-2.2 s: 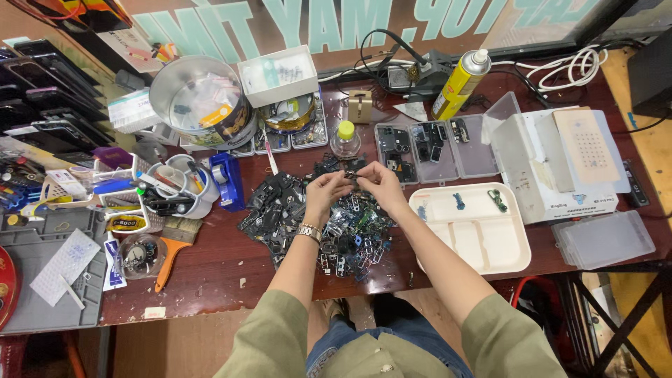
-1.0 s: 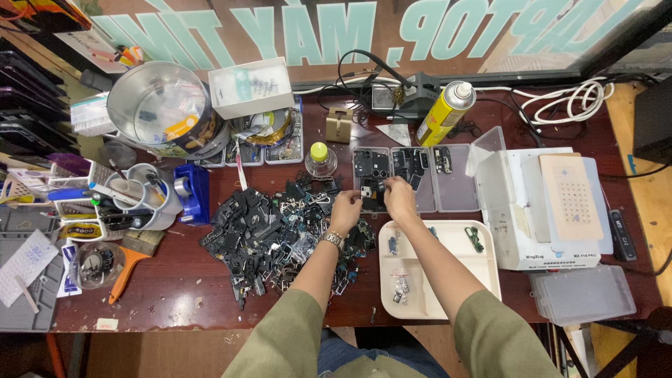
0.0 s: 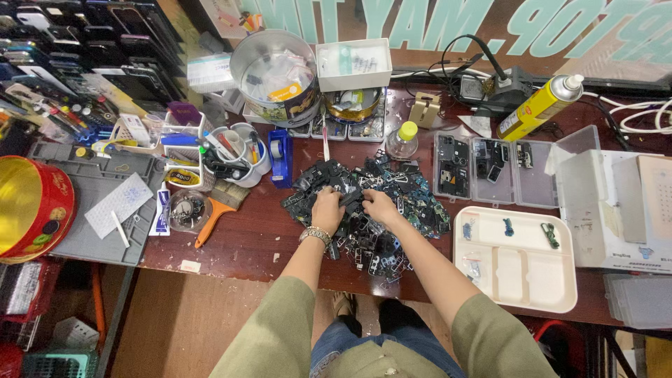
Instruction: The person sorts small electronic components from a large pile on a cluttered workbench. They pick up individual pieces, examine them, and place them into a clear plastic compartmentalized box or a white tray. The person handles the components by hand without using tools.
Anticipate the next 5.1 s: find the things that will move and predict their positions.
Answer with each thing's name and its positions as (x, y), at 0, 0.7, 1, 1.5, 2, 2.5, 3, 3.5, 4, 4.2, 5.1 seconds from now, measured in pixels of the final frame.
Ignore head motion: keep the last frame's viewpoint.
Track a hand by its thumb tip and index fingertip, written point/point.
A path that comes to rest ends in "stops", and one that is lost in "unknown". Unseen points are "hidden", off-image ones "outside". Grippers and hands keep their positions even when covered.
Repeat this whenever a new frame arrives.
flat black rectangular plate: hidden hidden hidden (347, 195) (367, 177) (415, 180) (445, 179) hidden hidden hidden hidden
black circuit cover with metal details: hidden hidden hidden (385, 191) (387, 189) (430, 182) (466, 181) (461, 170) (520, 167) (528, 166) (538, 159)
left hand: (342, 208)/(341, 198) (344, 191)/(351, 191) (339, 200)/(343, 192) (344, 202)/(346, 194) (359, 182)/(364, 178) (403, 180)/(408, 178) (432, 181)/(430, 174) (458, 165)/(452, 164) (516, 177)/(514, 167) (520, 191)/(520, 171) (381, 173)/(383, 170)
right hand: (366, 204)/(365, 193) (360, 186)/(356, 179) (371, 186)/(366, 178) (385, 195)/(382, 188) (390, 184)/(386, 178) (418, 187)/(423, 182) (456, 185)/(464, 181) (464, 173)/(466, 168) (525, 176)/(527, 169) (540, 169)/(539, 161) (412, 195)/(411, 185)

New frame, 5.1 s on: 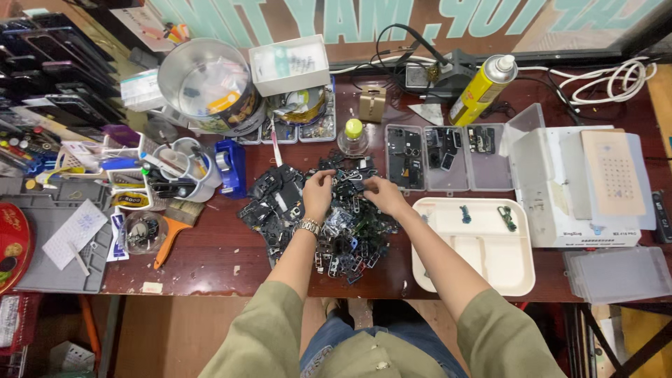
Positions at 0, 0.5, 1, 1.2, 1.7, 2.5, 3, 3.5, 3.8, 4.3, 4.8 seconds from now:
small dark phone bracket: hidden hidden hidden (366, 201) (374, 188) (463, 174) (449, 145) hidden hidden hidden hidden
left hand: (329, 175)/(332, 172) (329, 198)/(334, 195) (342, 219)/(347, 216) (343, 217)/(344, 213) (365, 194)/(366, 188) (435, 180)/(439, 171) (433, 175)/(435, 164) (402, 172)/(406, 168) (348, 182)/(351, 178) (323, 215)/(325, 211) (336, 212)/(339, 208)
right hand: (366, 193)/(365, 183) (355, 222)/(358, 204) (369, 211)/(365, 205) (370, 208)/(372, 202) (383, 196)/(380, 189) (460, 177)/(462, 176) (444, 151)/(454, 143) (416, 179)/(419, 173) (367, 205)/(366, 196) (342, 235)/(350, 217) (351, 211)/(350, 207)

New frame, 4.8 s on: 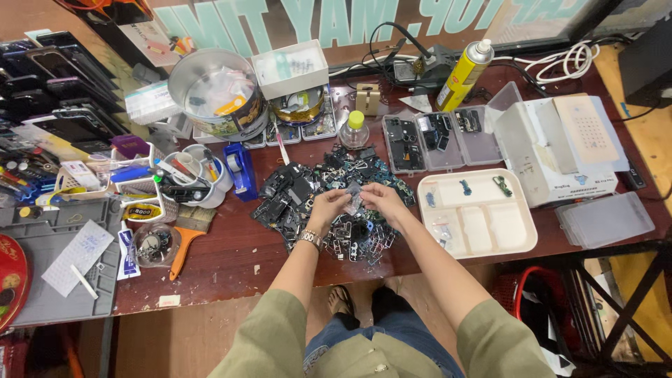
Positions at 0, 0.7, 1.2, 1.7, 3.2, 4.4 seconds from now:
small clear bag of parts: (354, 198) (383, 185) (434, 160) (444, 152) (438, 157) (438, 157)
small black square camera cover: hidden hidden hidden hidden (377, 188) (385, 168)
left hand: (349, 197)/(351, 193) (373, 186)/(374, 186) (412, 175)/(409, 177) (394, 163)/(395, 165) (346, 199)/(347, 199) (377, 172)/(382, 167)
right hand: (363, 194)/(361, 191) (393, 192)/(389, 178) (438, 161)/(439, 156) (443, 155)/(449, 146) (380, 190)/(378, 192) (390, 171)/(385, 162)

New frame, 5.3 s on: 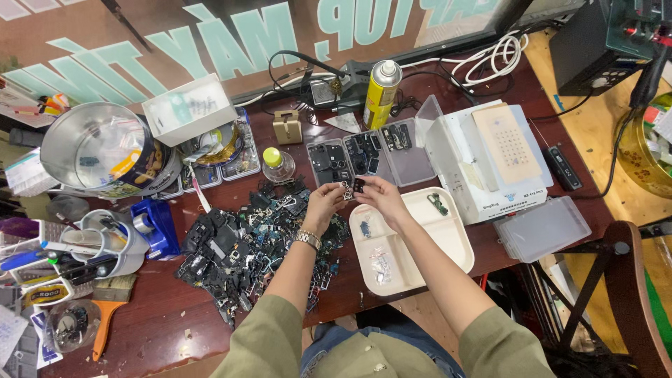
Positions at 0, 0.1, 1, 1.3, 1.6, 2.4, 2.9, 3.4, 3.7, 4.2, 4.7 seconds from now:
small black square camera cover: (358, 185) (353, 185) (374, 161) (377, 175) (369, 169) hidden hidden hidden hidden hidden hidden
small silver metal bracket: (348, 193) (349, 192) (368, 169) (367, 182) hidden hidden hidden hidden hidden hidden hidden
black plastic phone frame piece: hidden hidden hidden hidden hidden (291, 272) (296, 263) (290, 238) (294, 232) (313, 222) (334, 210)
left hand: (342, 187)/(343, 186) (343, 185)/(344, 185) (366, 170)/(362, 161) (364, 186)/(364, 179) (336, 184)/(339, 179) (279, 245)/(282, 241) (277, 265)/(280, 258) (275, 250)/(279, 242) (275, 243)/(281, 234) (305, 231)/(305, 222) (326, 217)/(324, 209)
right hand: (365, 188)/(358, 179) (363, 189)/(356, 181) (375, 167)/(374, 161) (381, 181)/(382, 172) (368, 175)/(368, 163) (293, 281)/(302, 265) (297, 269)/(305, 262) (305, 243)/(304, 239) (311, 238)/(310, 234) (324, 223)/(323, 227) (342, 211)/(336, 209)

